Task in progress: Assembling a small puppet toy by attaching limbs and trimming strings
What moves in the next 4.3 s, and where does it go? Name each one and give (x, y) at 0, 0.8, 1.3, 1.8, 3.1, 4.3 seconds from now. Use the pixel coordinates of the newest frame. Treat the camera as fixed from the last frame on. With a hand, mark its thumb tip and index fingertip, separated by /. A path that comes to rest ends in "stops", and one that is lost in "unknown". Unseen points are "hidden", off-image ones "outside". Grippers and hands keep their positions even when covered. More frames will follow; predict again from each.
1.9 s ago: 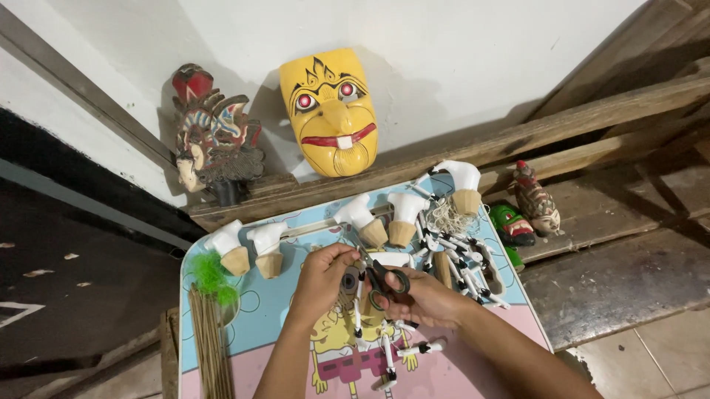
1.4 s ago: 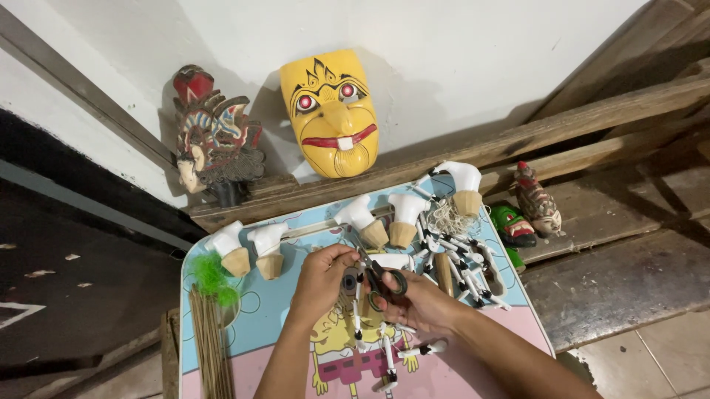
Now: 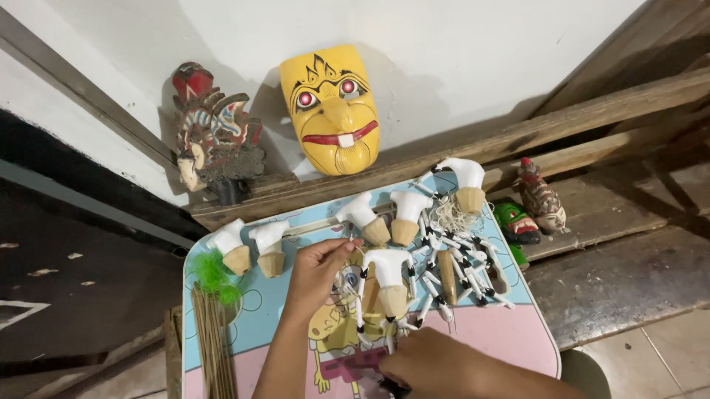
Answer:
black-handled scissors: (390, 385) (369, 387) (371, 380) (380, 378) stops
white wooden puppet torso with strung arms: (389, 279) (390, 279) (390, 280) (390, 291) stops
left hand: (352, 245)/(359, 241) (353, 248)/(361, 247) (354, 248)/(364, 249) (366, 251)/(374, 248) (385, 268)/(383, 262) (376, 262)/(379, 261)
right hand: (399, 391)/(406, 382) (377, 383)/(386, 384) (397, 392)/(394, 375) (373, 265)/(372, 253) (386, 258)/(388, 252) (396, 260)/(395, 255)

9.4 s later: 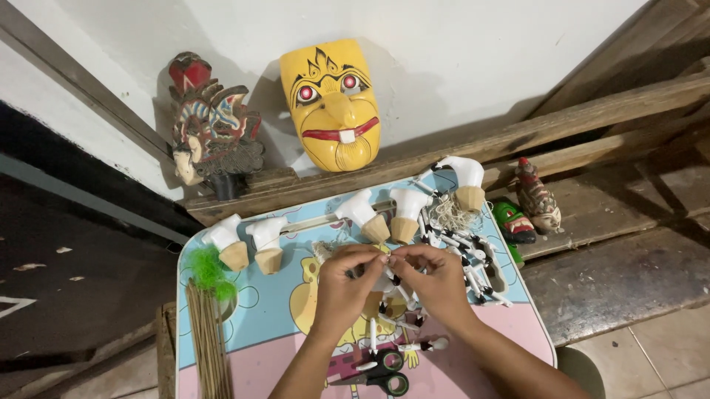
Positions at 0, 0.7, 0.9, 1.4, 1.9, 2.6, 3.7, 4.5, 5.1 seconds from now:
right hand: (391, 261)/(389, 254) (396, 261)/(391, 256) (395, 258)/(390, 263) (394, 254)/(388, 264) (395, 255)/(390, 268) (396, 260)/(393, 258) (387, 260)/(390, 254) (394, 263)/(397, 261) (399, 260)/(395, 262)

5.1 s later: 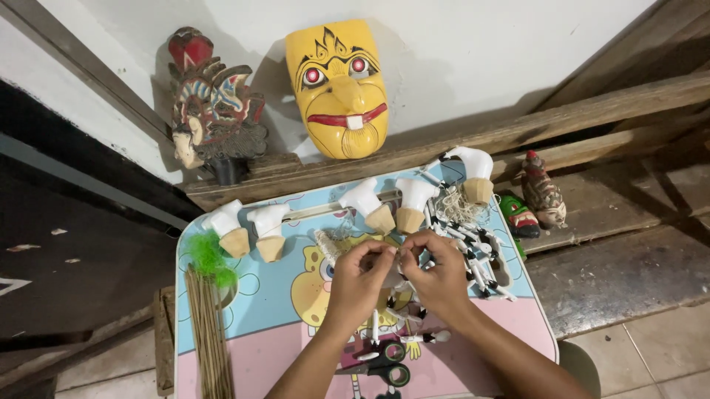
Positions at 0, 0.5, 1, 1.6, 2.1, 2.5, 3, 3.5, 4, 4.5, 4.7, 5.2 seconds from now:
left hand: (393, 253)/(398, 254) (389, 249)/(397, 247) (396, 253)/(398, 252) (390, 249)/(396, 248) (388, 250)/(393, 255) (395, 252)/(396, 259) (396, 254)/(399, 248) (393, 255)/(393, 247) (399, 258)/(396, 244) (387, 266)/(390, 250) (394, 265)/(391, 246) (386, 273)/(387, 259)

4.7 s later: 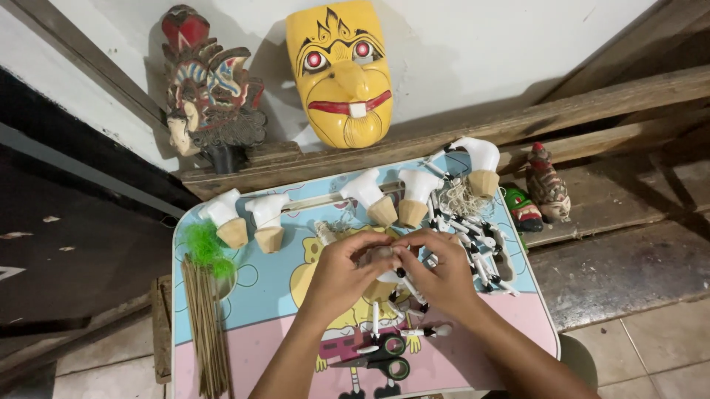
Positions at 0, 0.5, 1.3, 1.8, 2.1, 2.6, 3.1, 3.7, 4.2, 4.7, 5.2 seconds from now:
white wooden puppet torso with strung arms: (384, 279) (386, 280) (386, 275) (389, 277) (389, 274) (393, 271) (392, 272) (392, 269) (394, 268) (397, 269) (395, 262)
left hand: (396, 260)/(393, 240) (388, 268)/(389, 253) (399, 259)/(397, 243) (396, 252)/(394, 242) (400, 245)/(400, 235) (403, 248)/(400, 239) (405, 247)/(398, 234) (402, 246)/(399, 239) (412, 257)/(399, 237) (396, 255)/(399, 238) (396, 249)/(402, 233)
right hand: (394, 248)/(394, 248) (394, 250)/(392, 246) (400, 247)/(396, 245) (401, 246)/(398, 239) (404, 247)/(400, 243) (406, 241)/(402, 239) (408, 241)/(403, 236) (404, 242)/(400, 237) (402, 242)/(397, 240) (409, 239)/(406, 235) (401, 241)/(400, 240)

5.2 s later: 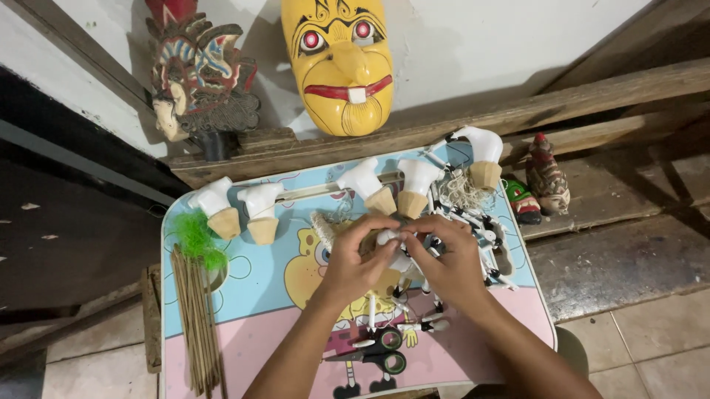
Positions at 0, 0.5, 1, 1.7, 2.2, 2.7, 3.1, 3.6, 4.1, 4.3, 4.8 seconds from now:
left hand: (395, 243)/(402, 227) (395, 240)/(394, 230) (398, 239)/(397, 235) (401, 242)/(394, 240) (402, 243)/(395, 243) (412, 246)/(397, 236) (403, 243)/(397, 241) (408, 245)/(396, 239) (399, 242)/(394, 240) (399, 242)/(393, 242) (413, 245)/(402, 235)

